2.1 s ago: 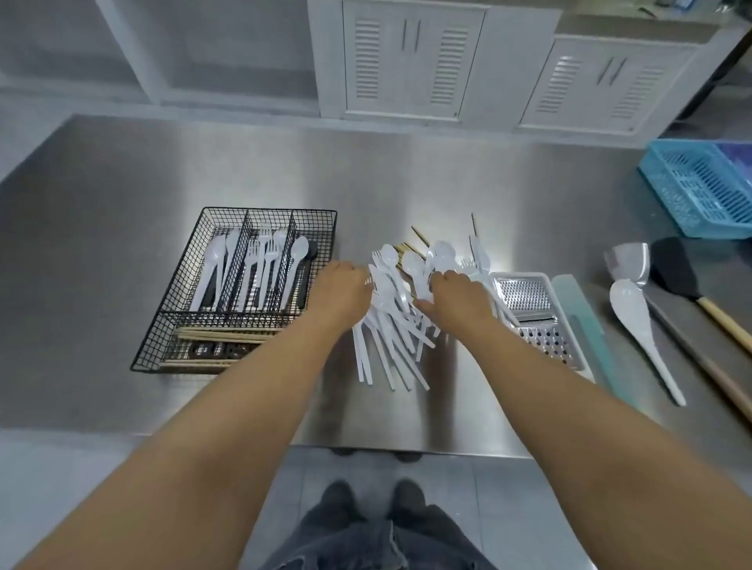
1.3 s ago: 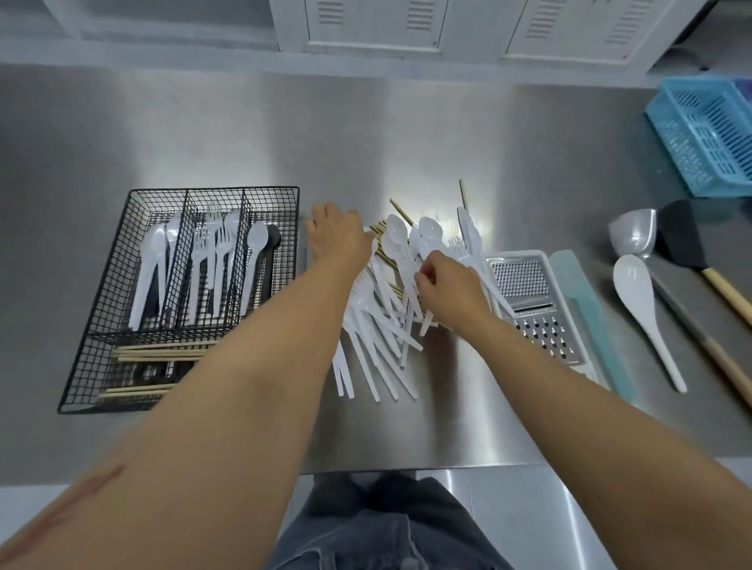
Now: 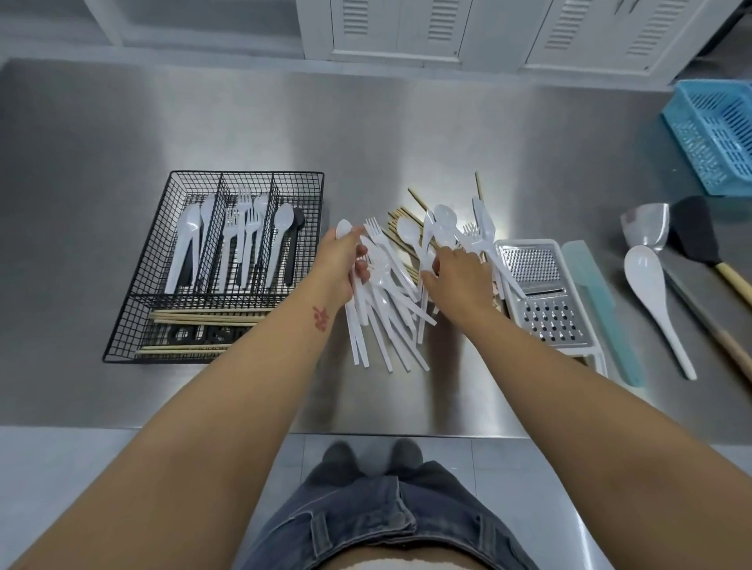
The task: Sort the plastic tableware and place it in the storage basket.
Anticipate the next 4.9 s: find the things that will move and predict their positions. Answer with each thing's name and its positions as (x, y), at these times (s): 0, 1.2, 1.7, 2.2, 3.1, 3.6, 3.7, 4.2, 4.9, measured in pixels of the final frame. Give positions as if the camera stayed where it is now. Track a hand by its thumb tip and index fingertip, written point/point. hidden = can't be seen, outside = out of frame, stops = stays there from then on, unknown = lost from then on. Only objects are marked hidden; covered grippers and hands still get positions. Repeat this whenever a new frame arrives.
bunch of white plastic spoons: (353, 261) (353, 263) (371, 256) (374, 266) (376, 266) (386, 267) (387, 264) (366, 261) (341, 271)
left hand: (359, 235)/(362, 232) (370, 232)/(364, 234) (379, 211)/(356, 226) (384, 240)/(380, 238) (386, 240)/(379, 238) (394, 215)/(390, 232) (394, 212)/(387, 231) (363, 257)/(366, 248) (334, 222)/(341, 235)
right hand: (426, 265)/(439, 262) (417, 266)/(435, 262) (407, 254)/(411, 263) (469, 264)/(490, 257) (473, 253)/(472, 264) (439, 258)/(433, 252) (427, 276)/(422, 269) (459, 265)/(468, 265) (434, 245)/(437, 252)

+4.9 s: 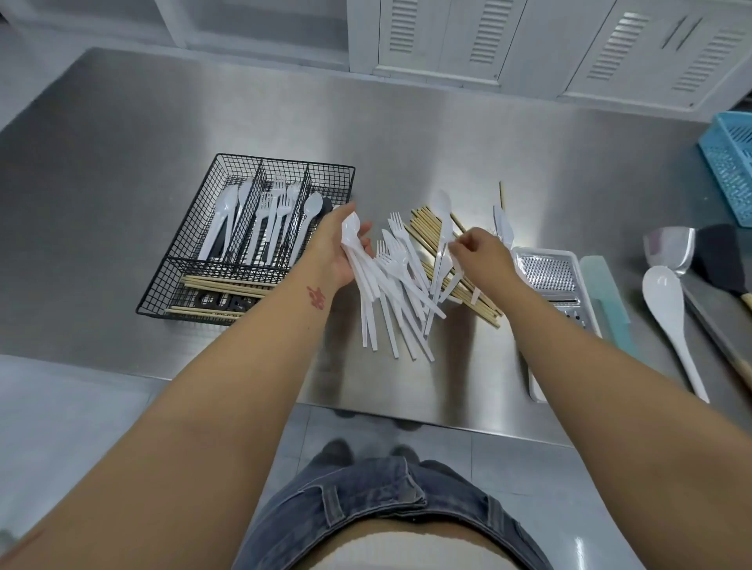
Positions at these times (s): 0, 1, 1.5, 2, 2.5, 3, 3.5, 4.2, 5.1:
bunch of white plastic spoons: (361, 256) (361, 220) (334, 253) (302, 214) (324, 209) (331, 211) stops
left hand: (360, 209)/(364, 222) (356, 182)/(354, 184) (314, 208)/(304, 205) (287, 179)/(288, 182) (237, 221)/(222, 193) (235, 222)/(222, 195) (277, 225)/(261, 201) (376, 284)/(362, 258) (361, 232)/(363, 237)
right hand: (452, 241)/(454, 250) (414, 212)/(394, 240) (357, 269)/(373, 259) (317, 244)/(323, 242) (325, 246)/(342, 214) (301, 239)/(310, 220) (344, 243)/(349, 217) (432, 288)/(436, 279) (443, 250)/(441, 252)

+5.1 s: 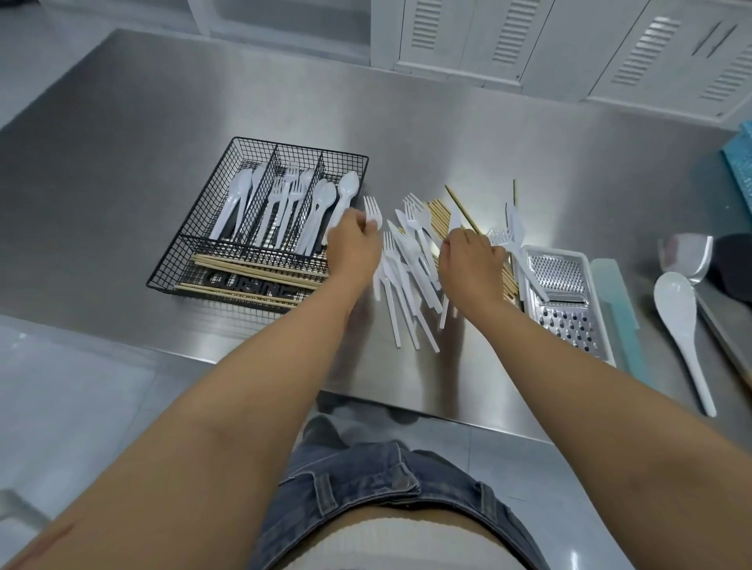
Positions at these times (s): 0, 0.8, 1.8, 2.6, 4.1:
bunch of white plastic forks: (374, 221) (353, 238) (358, 243) (359, 235) (373, 233)
left hand: (370, 220)/(372, 225) (344, 200)/(352, 207) (363, 215)/(364, 215) (371, 199)/(374, 209) (383, 178)/(375, 201)
right hand: (451, 242)/(449, 244) (400, 258)/(412, 265) (414, 244)/(421, 251) (437, 237)/(435, 246) (417, 233)/(422, 240)

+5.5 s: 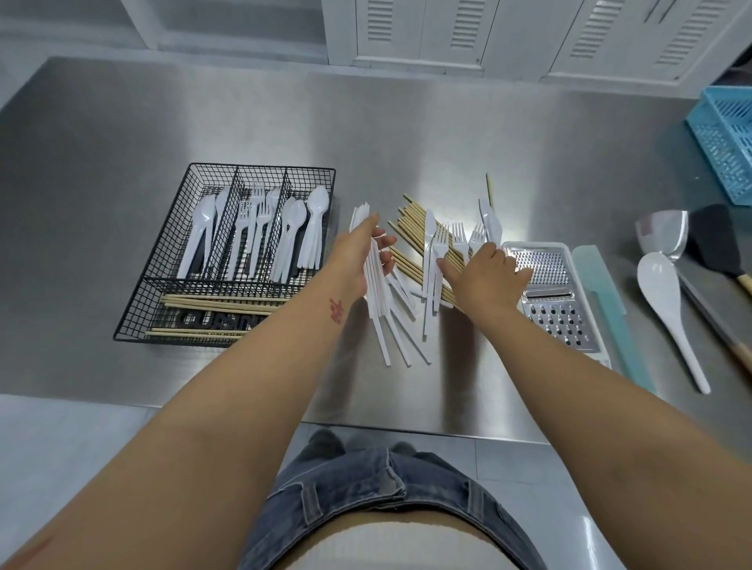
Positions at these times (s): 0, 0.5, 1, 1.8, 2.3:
bunch of white plastic forks: (371, 261) (380, 258) (379, 264) (384, 251) (365, 248)
left hand: (380, 218)/(386, 235) (391, 218)/(395, 234) (392, 224)/(396, 240) (382, 213)/(399, 226) (365, 204)/(368, 215)
right hand: (442, 258)/(490, 255) (468, 269)/(486, 262) (478, 265)/(486, 260) (408, 232)/(405, 240) (378, 233)/(389, 240)

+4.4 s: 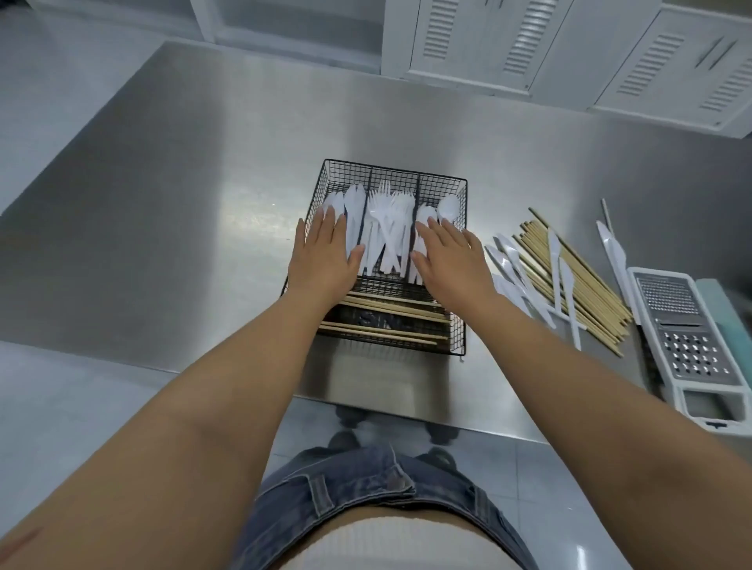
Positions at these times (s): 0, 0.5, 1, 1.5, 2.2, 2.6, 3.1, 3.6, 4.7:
bunch of white plastic knives: (517, 280) (517, 280) (516, 290) (528, 278) (525, 249) (501, 230) (504, 219) (534, 292) (497, 268)
left hand: (358, 243)/(338, 213) (491, 295)/(471, 263) (484, 316)/(472, 290) (491, 310)/(475, 298) (558, 232)/(538, 261) (516, 237)/(529, 245) (529, 216)/(538, 237) (580, 296)/(561, 313) (527, 249)/(523, 267)
right hand: (417, 249)/(422, 221) (537, 309)/(547, 288) (537, 328)/(549, 305) (559, 314)/(561, 305) (566, 286)/(564, 277) (547, 271)/(541, 271) (574, 241)/(536, 258) (585, 235)/(560, 242) (576, 288)/(582, 280)

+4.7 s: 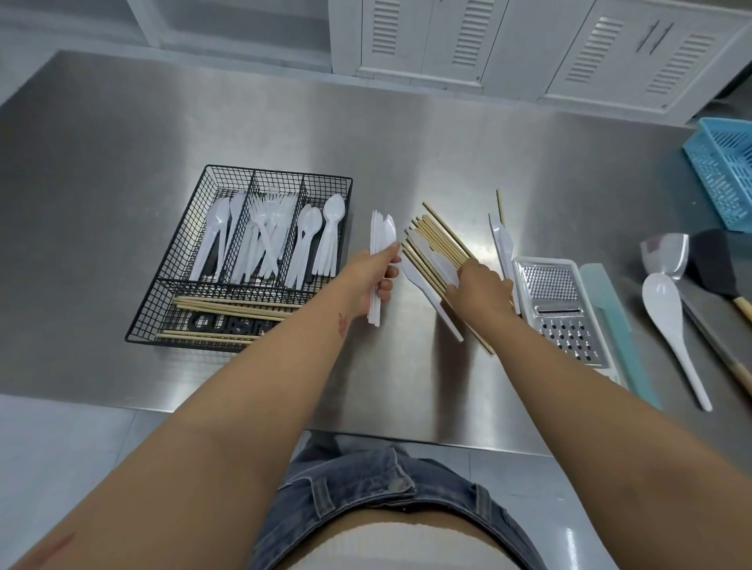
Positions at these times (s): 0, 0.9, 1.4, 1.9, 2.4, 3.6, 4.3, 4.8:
bunch of white plastic knives: (380, 266) (371, 250) (392, 272) (380, 274) (394, 268) (399, 256) (401, 257) (404, 261)
single wooden chopstick: (501, 208) (501, 208) (501, 208) (501, 208) (501, 208) (460, 220) hidden hidden
left hand: (398, 246)/(398, 264) (381, 227)/(386, 241) (405, 243)/(416, 266) (406, 251)/(399, 272) (421, 240)/(412, 264) (415, 229)/(416, 251) (418, 222)/(424, 249) (420, 226)/(423, 255)
right hand: (456, 281)/(465, 273) (426, 258)/(431, 273) (413, 245)/(419, 252) (432, 293)/(444, 295) (416, 274)/(423, 279) (489, 255)/(495, 253) (432, 249)/(436, 239) (427, 235)/(433, 235)

